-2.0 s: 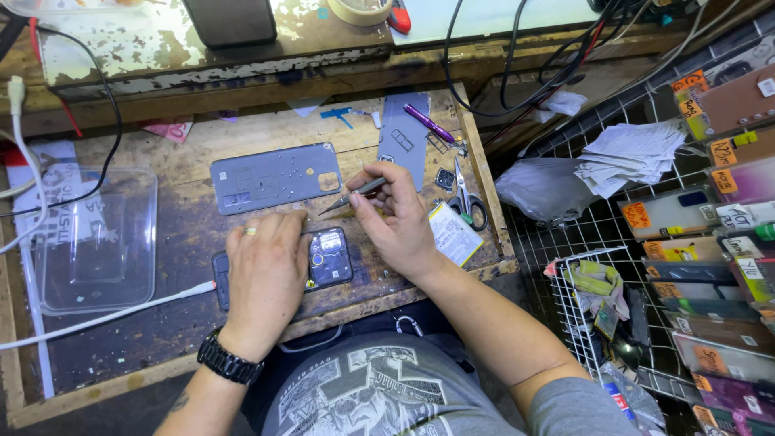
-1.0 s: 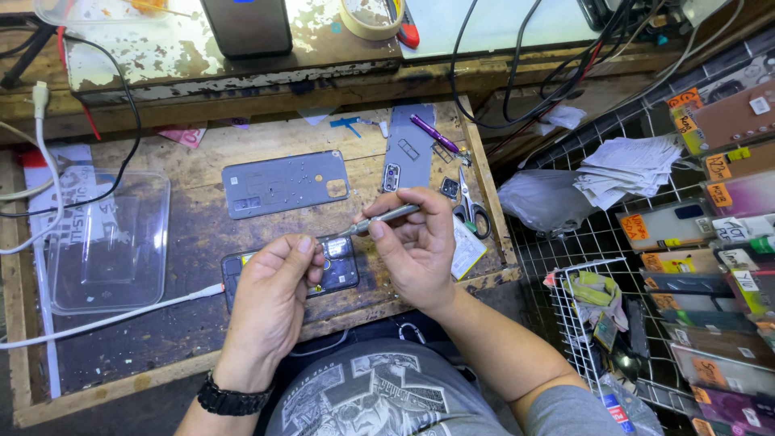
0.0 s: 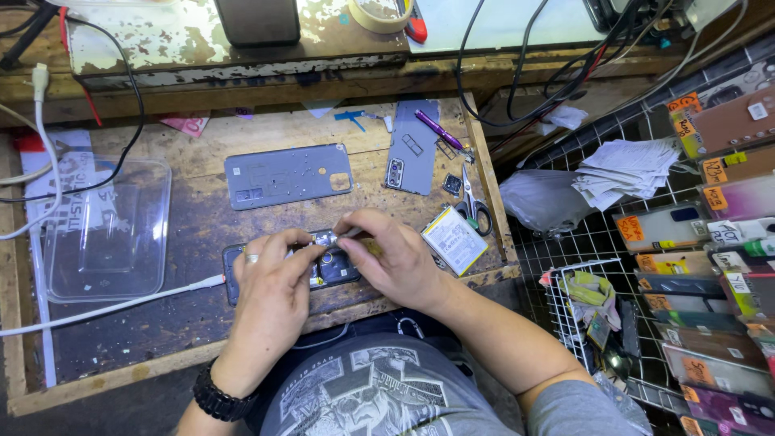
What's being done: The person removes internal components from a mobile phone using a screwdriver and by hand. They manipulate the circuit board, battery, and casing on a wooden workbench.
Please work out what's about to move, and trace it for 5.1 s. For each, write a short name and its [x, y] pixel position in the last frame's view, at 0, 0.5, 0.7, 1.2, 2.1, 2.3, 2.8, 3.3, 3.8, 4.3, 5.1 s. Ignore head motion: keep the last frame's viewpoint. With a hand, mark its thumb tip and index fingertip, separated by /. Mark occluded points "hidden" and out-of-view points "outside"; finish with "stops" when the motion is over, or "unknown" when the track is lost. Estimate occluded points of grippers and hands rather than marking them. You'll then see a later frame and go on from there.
silver precision screwdriver: [348, 235] [332, 241] [330, 243] [316, 247] hidden hidden hidden hidden [355, 189] [372, 188] [387, 211]
left hand: [307, 270]/[321, 249] [301, 284]/[319, 249] [298, 284]/[315, 250] [303, 278]/[304, 250] [318, 287]/[300, 246] [318, 288]/[302, 245] [317, 286]/[298, 244] [318, 285]/[297, 245] [265, 227]/[258, 214] [290, 194]/[289, 189] [306, 242]/[308, 250]
right hand: [343, 244]/[350, 218] [334, 253]/[336, 229] [331, 254]/[331, 235] [327, 261]/[326, 243] [321, 253]/[320, 240] [325, 245]/[326, 233] [306, 252]/[305, 240] [310, 253]/[306, 240] [363, 195]/[367, 183] [378, 196]/[382, 185] [383, 231]/[414, 182]

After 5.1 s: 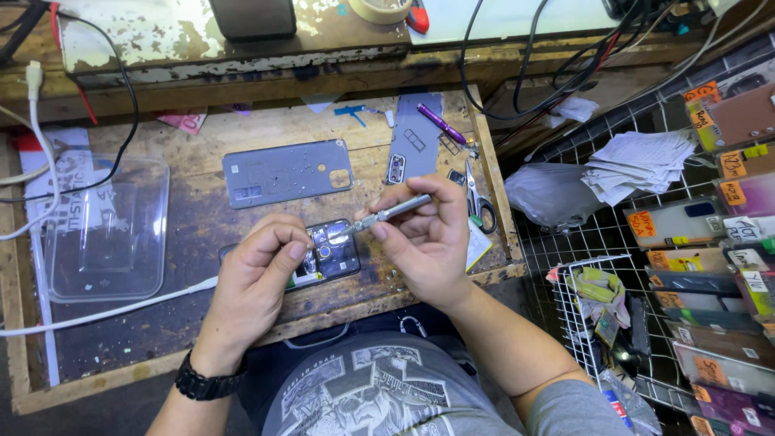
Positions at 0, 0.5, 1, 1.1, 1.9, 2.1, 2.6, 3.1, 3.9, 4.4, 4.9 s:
silver precision screwdriver: [384, 214] [380, 234] [384, 249] [384, 249] [374, 262] [369, 268] [365, 272] [371, 282] [366, 287] [365, 280] [375, 249]
left hand: [304, 246]/[306, 254] [306, 262]/[312, 265] [307, 269]/[313, 277] [306, 269]/[313, 274] [313, 275]/[311, 273] [313, 275]/[310, 273] [308, 273]/[311, 277] [289, 270]/[307, 284] [300, 273]/[315, 284] [295, 268]/[293, 273] [232, 219]/[228, 217]
right hand: [380, 234]/[411, 185] [374, 252]/[403, 205] [378, 264]/[411, 223] [378, 266]/[412, 225] [367, 276]/[389, 238] [364, 281]/[382, 249] [362, 283]/[385, 256] [370, 293]/[400, 267] [366, 295]/[390, 273] [362, 284]/[386, 269] [366, 259]/[387, 233]

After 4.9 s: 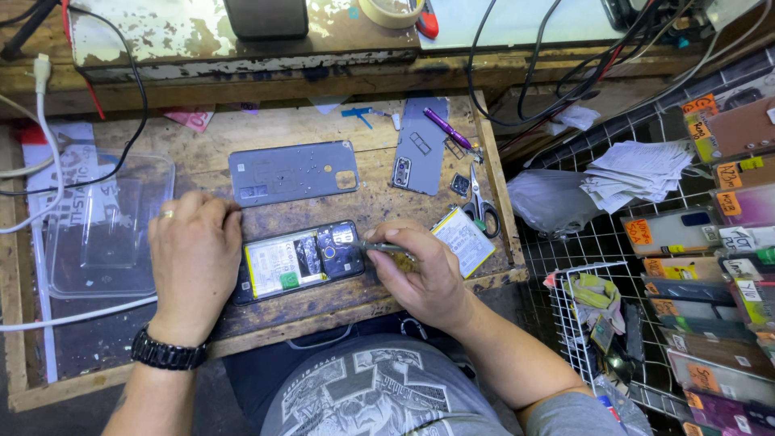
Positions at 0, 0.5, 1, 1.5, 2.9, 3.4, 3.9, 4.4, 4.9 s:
silver precision screwdriver: [381, 247] [386, 242] [387, 239] [389, 233] [381, 246] [371, 249] [348, 247] [336, 249] [319, 255]
left hand: [238, 215]/[233, 213] [266, 199]/[264, 191] [286, 185]/[276, 191] [285, 231]/[281, 225] [330, 278]/[321, 260] [331, 277]/[325, 262] [327, 272]/[325, 247] [316, 281]/[316, 245] [312, 282]/[301, 242]
right hand: [372, 257]/[394, 231] [376, 251]/[397, 226] [377, 248]/[399, 225] [379, 245]/[401, 215] [371, 265]/[394, 211] [358, 264]/[377, 215] [340, 260]/[344, 217] [335, 263]/[336, 229] [334, 270]/[324, 248]

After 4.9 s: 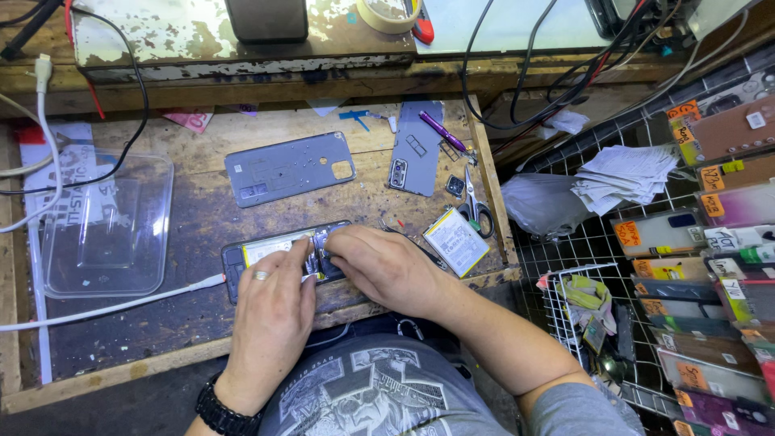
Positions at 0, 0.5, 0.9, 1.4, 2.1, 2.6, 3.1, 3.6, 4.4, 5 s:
silver precision screwdriver: [322, 252] hidden hidden hidden [358, 208] [407, 200] [408, 200] [409, 201] [399, 236] [400, 248]
left hand: [314, 279]/[303, 239] [313, 285]/[292, 244] [312, 285]/[291, 247] [312, 289]/[294, 248] [301, 275]/[293, 244] [303, 180]/[301, 177] [304, 177]/[299, 185] [282, 190]/[276, 202] [315, 251]/[313, 235] [316, 257]/[318, 243]
right hand: [336, 267]/[328, 244] [325, 268]/[324, 255] [319, 270]/[310, 253] [320, 269]/[315, 255] [372, 220]/[365, 199] [404, 207]/[421, 186] [403, 208]/[418, 188] [405, 209]/[423, 187] [389, 251]/[418, 211] [386, 263]/[415, 228]

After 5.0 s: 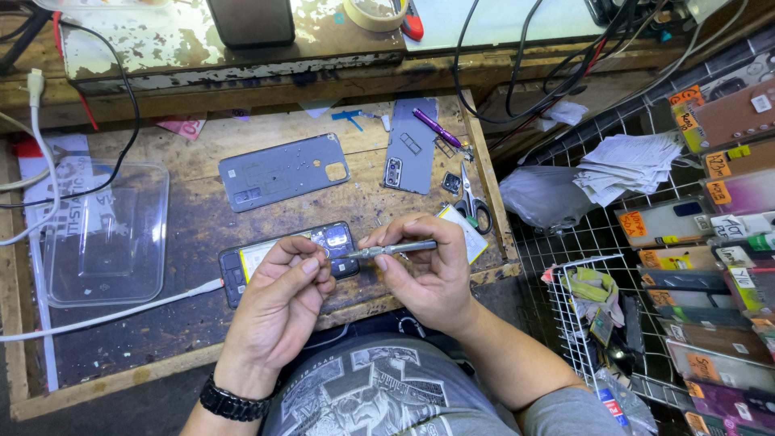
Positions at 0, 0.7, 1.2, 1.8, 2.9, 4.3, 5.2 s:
silver precision screwdriver: [391, 249] [387, 259] [374, 250] [375, 235] [336, 216] hidden hidden
left hand: [311, 261]/[312, 247] [307, 265]/[309, 256] [311, 257]/[309, 244] [307, 247]/[302, 233] [313, 246]/[321, 206] [323, 282]/[306, 233] [325, 282]/[308, 230]
right hand: [380, 265]/[404, 229] [377, 273]/[403, 238] [370, 265]/[391, 232] [368, 250]/[388, 212] [336, 227]/[329, 202] [330, 218]/[338, 210] [325, 225]/[320, 217]

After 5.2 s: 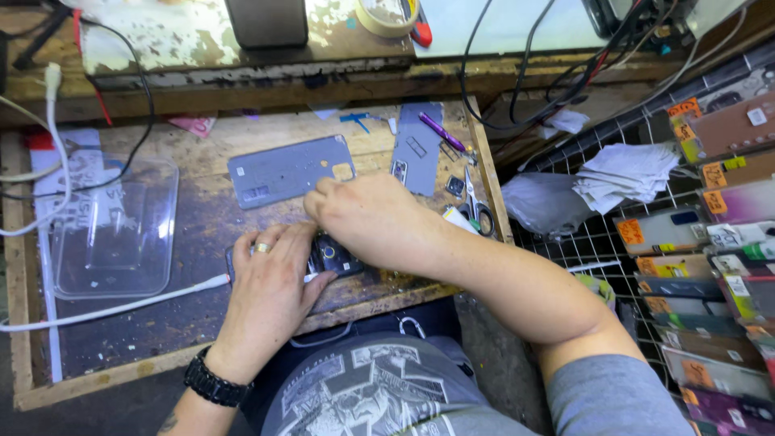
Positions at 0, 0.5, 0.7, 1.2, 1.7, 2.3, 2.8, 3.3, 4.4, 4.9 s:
silver precision screwdriver: hidden [377, 184] [388, 189] [393, 183] [394, 192] [419, 211] [411, 228] [407, 228] [363, 219] hidden
gray phone back cover with square camera cutout: [291, 171] [291, 171] [291, 171] [307, 162] [301, 164] stops
left hand: [330, 277]/[314, 225] [300, 212]/[299, 196] [300, 176]/[298, 177] [299, 157]/[293, 167] [326, 214]/[316, 217] [331, 231]/[336, 234] [331, 237]/[342, 243] [342, 240]/[352, 244] [350, 247]/[349, 224] [351, 262]/[346, 230]
right hand: [332, 220]/[328, 212] [383, 191]/[385, 179] [392, 196]/[398, 187] [397, 190]/[403, 183] [394, 201]/[402, 193] [412, 227]/[450, 190] [401, 243]/[438, 209] [397, 244]/[431, 204] [374, 233]/[369, 214] [361, 222]/[357, 208]

